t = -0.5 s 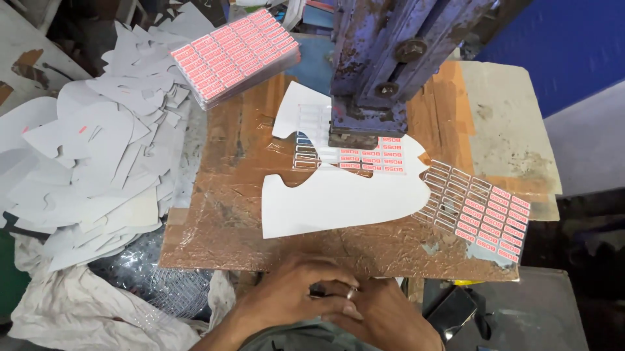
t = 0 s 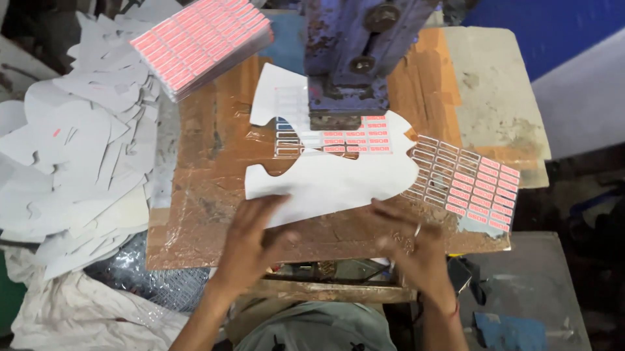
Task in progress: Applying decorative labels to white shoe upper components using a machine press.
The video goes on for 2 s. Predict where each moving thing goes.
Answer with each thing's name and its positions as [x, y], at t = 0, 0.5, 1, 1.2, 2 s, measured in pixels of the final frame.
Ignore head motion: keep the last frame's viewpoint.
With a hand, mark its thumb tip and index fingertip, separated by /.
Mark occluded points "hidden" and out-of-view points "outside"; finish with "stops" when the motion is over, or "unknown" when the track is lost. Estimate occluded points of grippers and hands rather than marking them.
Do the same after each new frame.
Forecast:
white shoe upper piece: [330, 161] [330, 161] [297, 190] [290, 207] [233, 211]
clear sheet of red labels: [334, 137] [334, 137] [278, 164] [277, 195] [451, 169]
left hand: [299, 239]/[292, 201] [314, 92]/[313, 66] [266, 153]/[271, 122] [252, 180]/[254, 163] [187, 211]/[171, 180]
right hand: [376, 236]/[373, 217] [390, 215]/[388, 215] [374, 208]/[382, 191] [297, 160]/[301, 129] [451, 196]/[467, 187]

